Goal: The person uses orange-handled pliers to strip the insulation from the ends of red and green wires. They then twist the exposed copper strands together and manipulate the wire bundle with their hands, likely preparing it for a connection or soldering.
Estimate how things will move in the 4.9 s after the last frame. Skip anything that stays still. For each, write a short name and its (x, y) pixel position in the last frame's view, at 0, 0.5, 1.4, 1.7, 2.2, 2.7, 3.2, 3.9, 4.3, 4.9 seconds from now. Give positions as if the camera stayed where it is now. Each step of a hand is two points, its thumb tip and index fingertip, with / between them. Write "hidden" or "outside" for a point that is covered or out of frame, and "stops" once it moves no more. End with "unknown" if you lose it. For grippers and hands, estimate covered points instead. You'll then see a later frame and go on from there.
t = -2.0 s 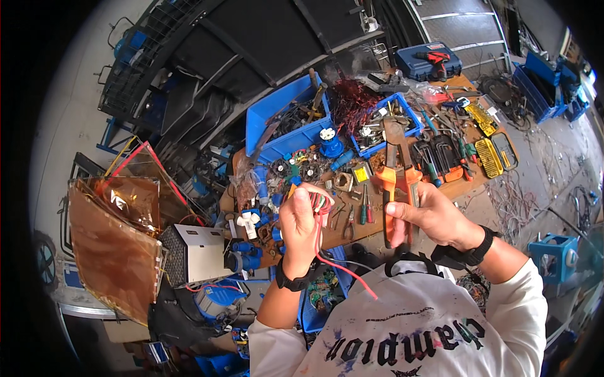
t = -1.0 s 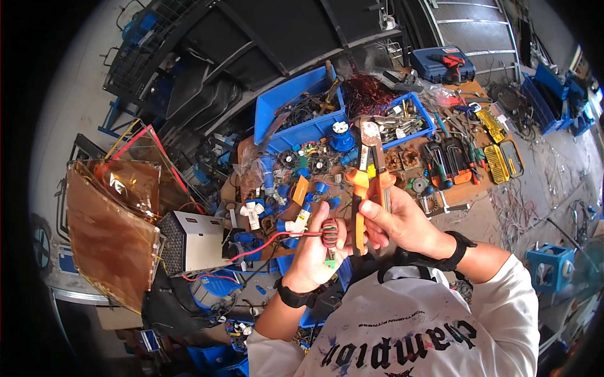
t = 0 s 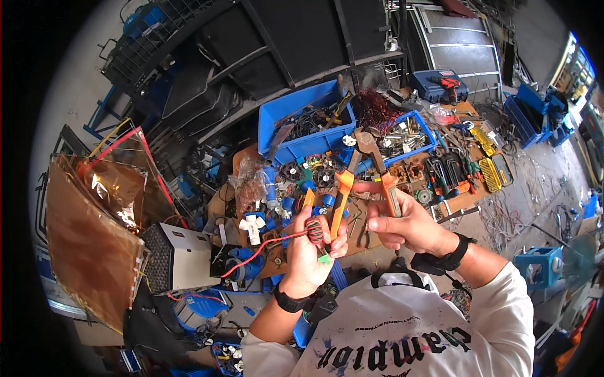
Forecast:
orange-handled cutting pliers: (367, 181) (385, 170) (431, 204) (442, 199) (453, 205) (463, 213) (466, 215) (463, 212) (466, 212) (469, 212)
green ring coil wound with red and black wires: (315, 231) (327, 225) (389, 173) (409, 160) (419, 164) (421, 179) (424, 185) (421, 184) (419, 188) (420, 193)
left hand: (303, 207)/(321, 240) (311, 193)/(335, 235) (385, 161)/(393, 170) (410, 145)/(405, 160) (430, 154)/(411, 168) (428, 168)/(412, 179) (432, 173)/(414, 185) (431, 170)/(409, 185) (429, 174)/(407, 187) (429, 177)/(408, 192)
right hand: (372, 227)/(358, 187) (395, 230)/(377, 170) (453, 240)/(429, 204) (464, 232)/(448, 213) (477, 237)/(464, 225) (489, 242)/(472, 233) (494, 242)/(479, 236) (491, 239)/(482, 231) stops

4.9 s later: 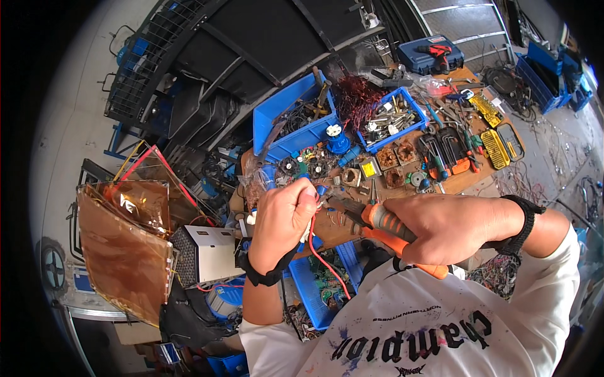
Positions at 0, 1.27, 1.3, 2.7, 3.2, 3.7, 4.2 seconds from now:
orange-handled cutting pliers: (371, 222) (371, 206) (372, 205) (383, 175) (385, 158) (390, 153) (404, 164)
green ring coil wound with red and black wires: (314, 203) (311, 190) (311, 190) (309, 182) (327, 197) (340, 198) (338, 190)
left hand: (317, 188)/(309, 201) (306, 175)/(303, 193) (307, 175)/(303, 193) (296, 170)/(310, 182) (308, 174)/(338, 199) (314, 179)/(350, 199) (328, 179)/(345, 189)
right hand: (405, 251)/(400, 241) (392, 238)/(393, 211) (392, 238)/(392, 211) (403, 215)/(383, 196) (398, 204)/(397, 196) (390, 210)/(383, 192) (420, 222)/(392, 152)

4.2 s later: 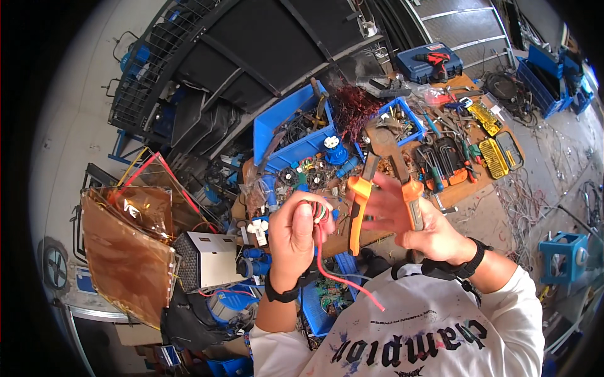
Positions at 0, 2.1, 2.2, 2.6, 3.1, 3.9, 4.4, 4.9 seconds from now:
orange-handled cutting pliers: (386, 186) (359, 250) (359, 250) (357, 251) (355, 251) (358, 254) (358, 256) (354, 256)
green ring coil wound with red and black wires: (319, 213) (306, 211) (306, 212) (303, 213) (306, 217) (306, 220) (303, 222) (301, 224)
left hand: (307, 204)/(328, 210) (303, 200)/(312, 190) (303, 201)/(312, 190) (298, 202)/(308, 194) (307, 206)/(309, 196) (304, 210)/(308, 202) (299, 214)/(306, 205) (296, 216)/(302, 208)
right hand: (402, 242)/(374, 174) (396, 287)/(352, 251) (396, 287)/(353, 251) (390, 289)/(352, 251) (386, 285)/(361, 269) (395, 286)/(367, 269) (391, 286)/(367, 269) (390, 288)/(367, 270)

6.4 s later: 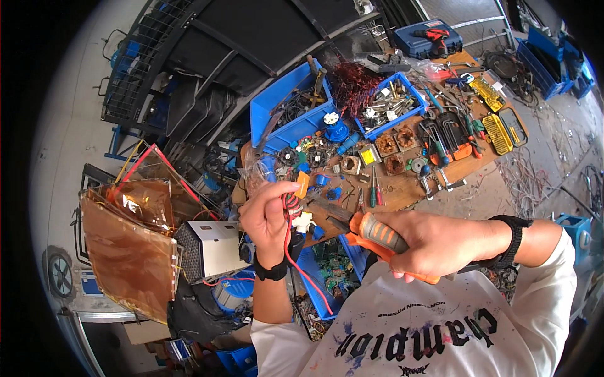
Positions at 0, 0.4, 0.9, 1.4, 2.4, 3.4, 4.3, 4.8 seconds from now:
orange-handled cutting pliers: (359, 231) (358, 232) (359, 227) (364, 211) (351, 162) (374, 183) (388, 186) (380, 195)
green ring coil wound with red and black wires: (293, 204) (289, 209) (286, 206) (281, 198) (316, 213) (315, 177) (279, 220) (263, 242)
left hand: (279, 198)/(292, 186) (274, 210)/(287, 191) (270, 207)/(284, 188) (250, 187)/(284, 182) (330, 233)/(317, 193) (314, 177)/(317, 165) (264, 220)/(277, 207) (253, 241)/(264, 236)
right hand: (394, 268)/(381, 256) (377, 273)/(378, 260) (369, 250)/(366, 233) (376, 227)/(363, 200) (335, 217)/(331, 181) (354, 212)/(348, 170) (379, 194)/(381, 192) (373, 196)/(374, 197)

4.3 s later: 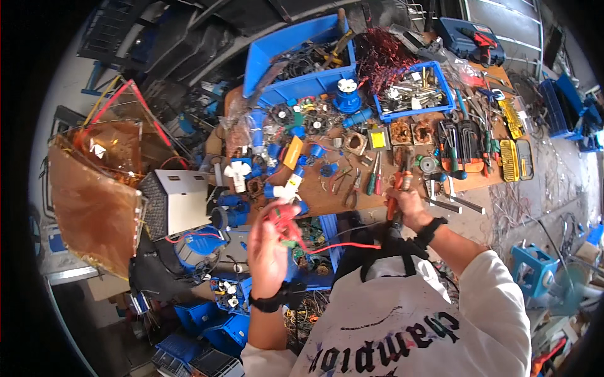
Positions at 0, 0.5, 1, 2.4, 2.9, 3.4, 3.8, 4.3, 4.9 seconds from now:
orange-handled cutting pliers: (399, 185) (380, 185) (375, 183) hidden hidden hidden hidden hidden hidden
green ring coil wound with red and black wires: (283, 222) (245, 225) (241, 218) (390, 233) (423, 242) (436, 217) (431, 212) (442, 248) (416, 268)
left hand: (265, 223)/(280, 202) (233, 223)/(246, 217) (230, 215)/(242, 212) (398, 259)/(396, 216) (423, 265)/(439, 228) (447, 240)/(452, 179) (442, 234)/(443, 176) (441, 282)/(455, 203) (431, 301)/(439, 242)
right hand: (387, 191)/(390, 189) (371, 183)/(372, 184) (371, 181)/(374, 181) (401, 254)/(400, 230) (441, 249)/(426, 237) (452, 226)/(447, 215) (464, 234)/(465, 213) (464, 271)/(472, 270) (446, 268)/(452, 256)

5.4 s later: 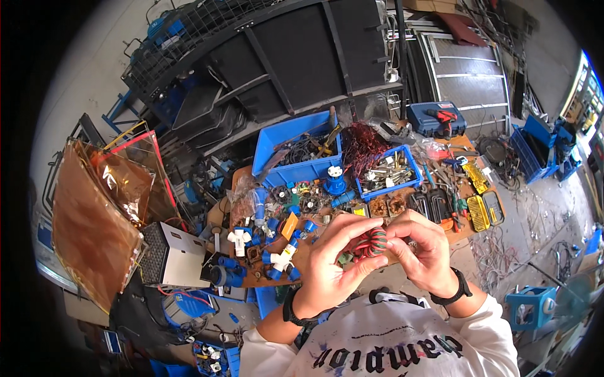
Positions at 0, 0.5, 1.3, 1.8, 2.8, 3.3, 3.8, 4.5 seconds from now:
green ring coil wound with red and black wires: (370, 243) (357, 237) (340, 236) (288, 236) (231, 230) (221, 225) (223, 221) (225, 214)
left hand: (387, 259)/(379, 221) (372, 254)/(357, 216) (354, 240)/(337, 219) (300, 249)/(288, 222) (241, 240)/(234, 217) (212, 232)/(222, 211) (223, 223)/(224, 210) (217, 217)/(219, 203)
right hand: (385, 243)/(384, 236) (387, 241)/(388, 235) (372, 238)/(381, 229) (298, 239)/(302, 238) (244, 237)/(242, 231) (271, 219)/(268, 222) (253, 239)/(251, 237) (259, 244)/(250, 234)

